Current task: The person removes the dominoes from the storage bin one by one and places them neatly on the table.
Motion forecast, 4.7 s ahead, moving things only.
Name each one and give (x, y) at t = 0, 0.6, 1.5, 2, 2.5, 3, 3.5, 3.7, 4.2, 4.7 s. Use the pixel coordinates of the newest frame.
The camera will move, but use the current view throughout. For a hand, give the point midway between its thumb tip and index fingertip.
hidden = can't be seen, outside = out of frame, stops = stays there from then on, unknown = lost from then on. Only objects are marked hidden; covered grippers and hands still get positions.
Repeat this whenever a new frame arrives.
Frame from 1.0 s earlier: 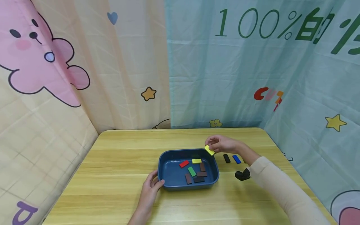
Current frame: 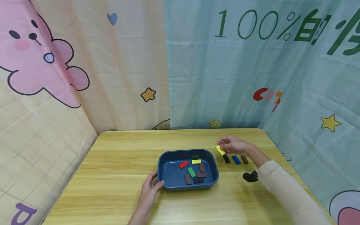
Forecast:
yellow domino: (220, 150) (225, 151) (238, 152) (242, 153) (250, 154) (252, 158) stops
right hand: (217, 147) (223, 149) (237, 149) (241, 150) (249, 152) (251, 156) (251, 156) (252, 155) (247, 146) (228, 143)

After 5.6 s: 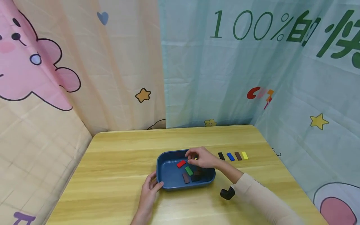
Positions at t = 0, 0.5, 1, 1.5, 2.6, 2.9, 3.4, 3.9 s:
brown domino: (186, 178) (186, 178) (186, 177) (183, 169) (198, 157) (203, 159) (214, 158) (224, 161)
right hand: (186, 160) (181, 172) (182, 179) (178, 174) (193, 159) (198, 158) (210, 155) (220, 158)

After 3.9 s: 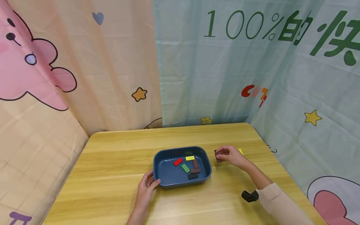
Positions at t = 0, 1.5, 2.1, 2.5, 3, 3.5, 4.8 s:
brown domino: (218, 158) (220, 166) stops
right hand: (215, 156) (218, 163) (219, 160) (211, 154) (195, 154) (183, 158) (182, 168)

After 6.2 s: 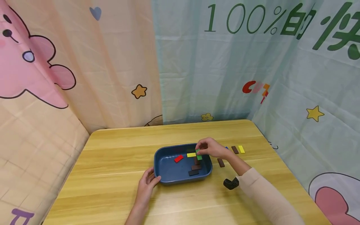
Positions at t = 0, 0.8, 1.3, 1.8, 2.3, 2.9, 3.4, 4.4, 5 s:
green domino: (199, 155) (212, 154) (219, 155) (224, 158) (230, 163) stops
right hand: (195, 153) (210, 151) (217, 152) (222, 155) (227, 160) (229, 161) (226, 156) (209, 149) (200, 150)

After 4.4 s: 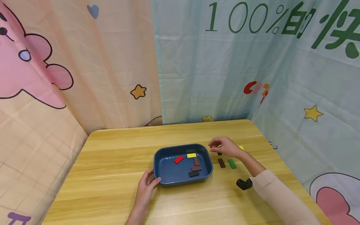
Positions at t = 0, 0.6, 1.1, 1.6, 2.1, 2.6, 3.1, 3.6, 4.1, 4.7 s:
right hand: (209, 149) (200, 150) (194, 153) (185, 157) (177, 161) (176, 162) (176, 164) (176, 164) (177, 159) (180, 154)

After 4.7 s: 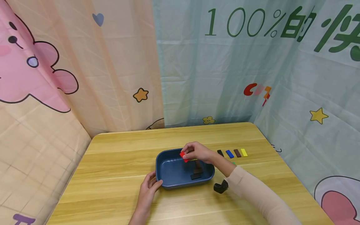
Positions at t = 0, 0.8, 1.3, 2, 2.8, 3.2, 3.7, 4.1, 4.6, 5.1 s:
red domino: (184, 157) (197, 154) (209, 154) (227, 157) (241, 163) (241, 166) (243, 166) stops
right hand: (181, 156) (195, 153) (206, 153) (224, 156) (238, 162) (239, 164) (241, 165) (242, 163) (235, 158) (224, 156)

